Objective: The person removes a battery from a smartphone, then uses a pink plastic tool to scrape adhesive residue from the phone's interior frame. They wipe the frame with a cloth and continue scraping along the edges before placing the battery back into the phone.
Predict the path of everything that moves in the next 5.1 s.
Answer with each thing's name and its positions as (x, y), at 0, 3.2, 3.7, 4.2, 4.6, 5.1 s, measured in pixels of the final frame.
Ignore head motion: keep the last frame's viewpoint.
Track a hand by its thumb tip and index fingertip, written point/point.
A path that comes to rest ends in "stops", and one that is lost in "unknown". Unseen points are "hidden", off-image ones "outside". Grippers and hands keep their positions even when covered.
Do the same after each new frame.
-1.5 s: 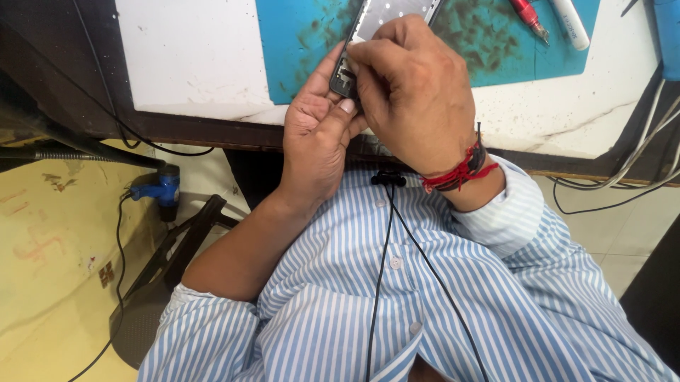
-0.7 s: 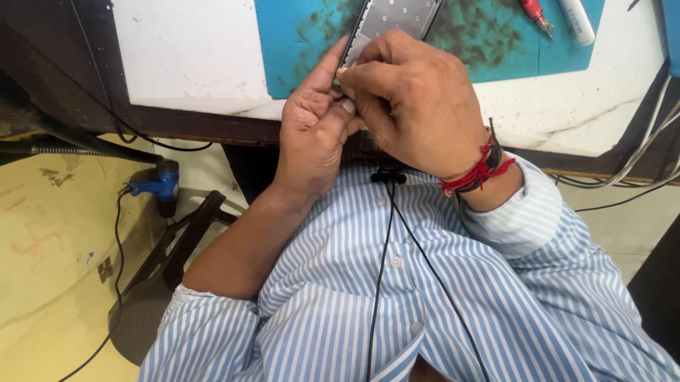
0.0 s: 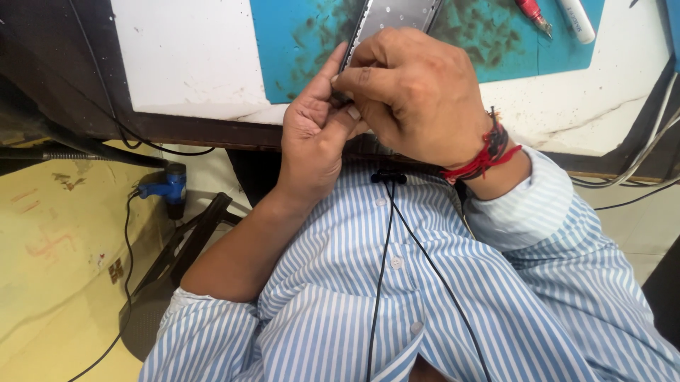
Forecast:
black smartphone frame: (393, 19) (383, 38) (377, 43) (369, 52) (362, 56) (366, 28)

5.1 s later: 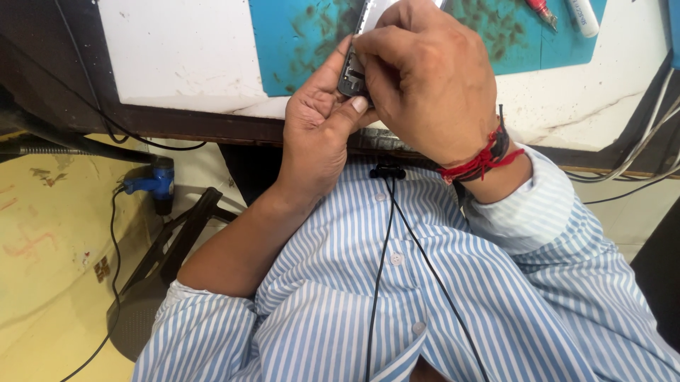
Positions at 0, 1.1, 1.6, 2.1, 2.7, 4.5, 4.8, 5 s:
black smartphone frame: (372, 21) (398, 22) (441, 12) (463, 9) (455, 20) (272, 32) (311, 52) (304, 47)
stained light blue cloth: hidden hidden hidden hidden hidden outside (352, 6) (351, 16)
left hand: (362, 97)/(355, 32) (368, 88)/(359, 29) (360, 59)/(363, 33) (276, 20)/outside (391, 87)/(329, 105) (185, 29)/outside (249, 55)/(345, 39) (248, 83)/(307, 25)
right hand: (373, 60)/(364, 50) (481, 6)/(490, 8) (431, 58)/(416, 68) (467, 41)/(453, 66) (459, 61)/(448, 80) outside unknown

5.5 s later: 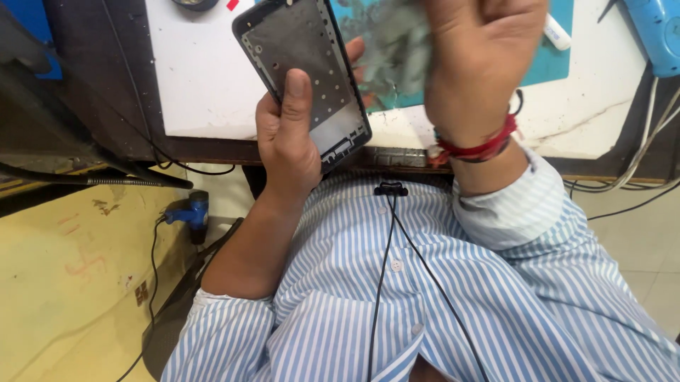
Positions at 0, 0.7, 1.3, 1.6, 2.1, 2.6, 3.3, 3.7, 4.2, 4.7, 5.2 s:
black smartphone frame: (305, 76) (285, 69) (293, 65) (250, 41) (266, 43) (280, 47) (281, 43) (283, 43) (292, 60) (298, 55) (336, 9)
stained light blue cloth: (395, 51) (345, 93) (326, 54) (363, 105) (393, 88) (376, 74) (351, 98) (349, 120) (332, 191) (396, 130) (277, 42)
left hand: (287, 82)/(337, 63) (263, 77)/(303, 99) (277, 81)/(313, 71) (180, 43)/(247, 46) (171, 54)/(283, 5) (200, 58)/(306, 1) (213, 64)/(303, 0) (210, 64)/(307, 3) (216, 65)/(313, 17) (217, 58)/(325, 22) (293, 79)/(348, 54)
right hand: outside/(421, 2) (344, 78)/(352, 81) (330, 21)/(346, 29) (388, 90)/(395, 90) (404, 96)/(412, 84) (374, 87)/(381, 73) (362, 111)/(365, 105) (364, 123)/(368, 121) (341, 181)/(345, 176) (409, 146)/(418, 133) (302, 63)/(301, 45)

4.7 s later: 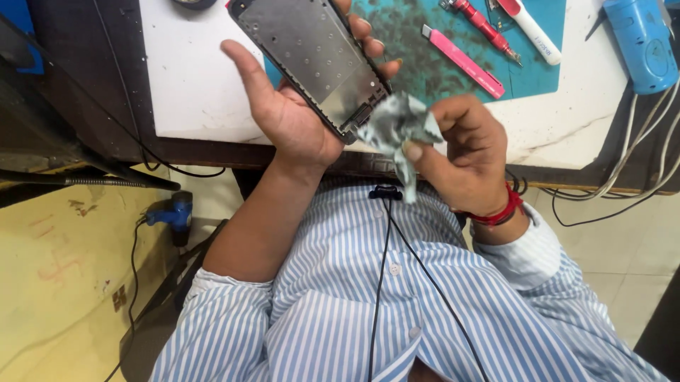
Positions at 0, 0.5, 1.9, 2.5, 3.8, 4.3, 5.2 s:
black smartphone frame: (308, 51) (343, 9) (305, 49) (318, 65) (322, 64) (321, 67) (322, 73)
stained light blue cloth: (401, 129) (293, 35) (357, 101) hidden hidden hidden hidden
pink utility knife: (463, 62) (463, 62) (463, 62) (463, 62) (428, 31) (420, 24) (408, 55)
left hand: (225, 50)/(338, 19) (296, 76)/(352, 53) (222, 36)/(330, 33) (240, 54)/(344, 25) (323, 45)/(305, 44) (324, 38)/(311, 23) (326, 38)/(314, 37)
right hand: (414, 147)/(423, 134) (317, 57)/(318, 39) (376, 116)/(373, 102) (581, 64)/(617, 23) (391, 16)/(383, 26) (386, 12)/(377, 15) (375, 47)/(370, 46)

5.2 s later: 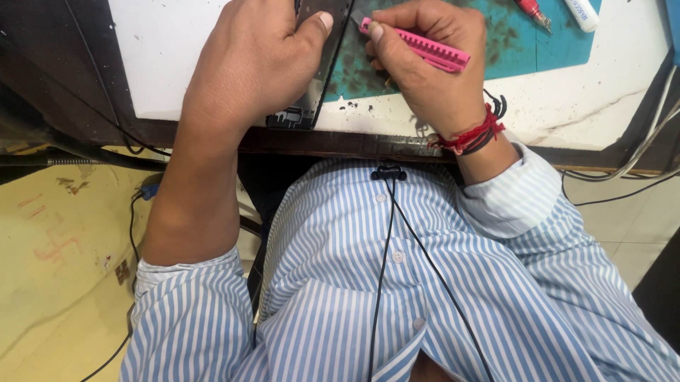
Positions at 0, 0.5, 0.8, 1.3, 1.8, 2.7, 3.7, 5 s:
black smartphone frame: (317, 58) (319, 59) (321, 60) (325, 59) (327, 63) (323, 59) (325, 63) outside
pink utility knife: (416, 44) (396, 89) (382, 123) (371, 146) (371, 142) (460, 16) (417, 52) outside
left hand: (321, 18)/(307, 16) (325, 17)/(305, 15) (325, 13)/(303, 33) (324, 8)/(312, 34) (325, 11)/(313, 34) (330, 12)/(310, 22) (328, 7)/(312, 34) (339, 20)/(340, 31)
right hand: (377, 29)/(372, 27) (358, 75)/(356, 70) (346, 112)/(344, 105) (336, 136)/(335, 132) (337, 130)/(329, 128) outside/(395, 9) (375, 30)/(370, 38) outside

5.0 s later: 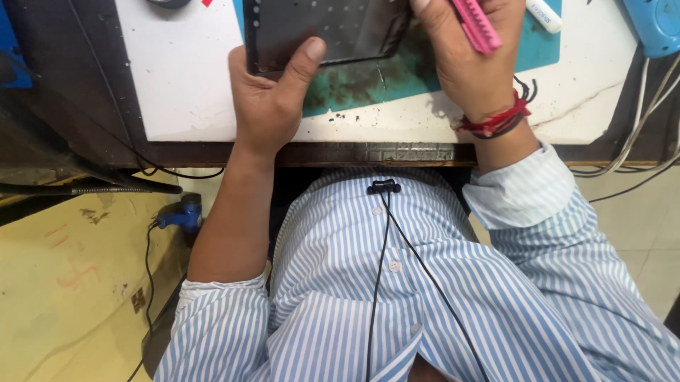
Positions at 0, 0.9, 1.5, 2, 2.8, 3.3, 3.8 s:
black smartphone frame: (327, 23) (318, 32) (317, 33) (317, 36) (315, 43) (315, 47) (325, 68)
pink utility knife: (473, 19) (473, 37) (473, 40) (479, 43) (440, 77) (432, 88) (437, 71)
left hand: (319, 50)/(322, 59) (318, 43)/(321, 58) (318, 45)/(322, 62) (321, 48)/(319, 64) (318, 55)/(321, 69) (319, 61)/(322, 76) (330, 87)/(325, 82)
right hand: outside (431, 13)/(428, 35) (430, 15)/(428, 34) (437, 20)/(427, 39) (416, 63)/(412, 56) (406, 72)/(404, 64) (411, 57)/(402, 58)

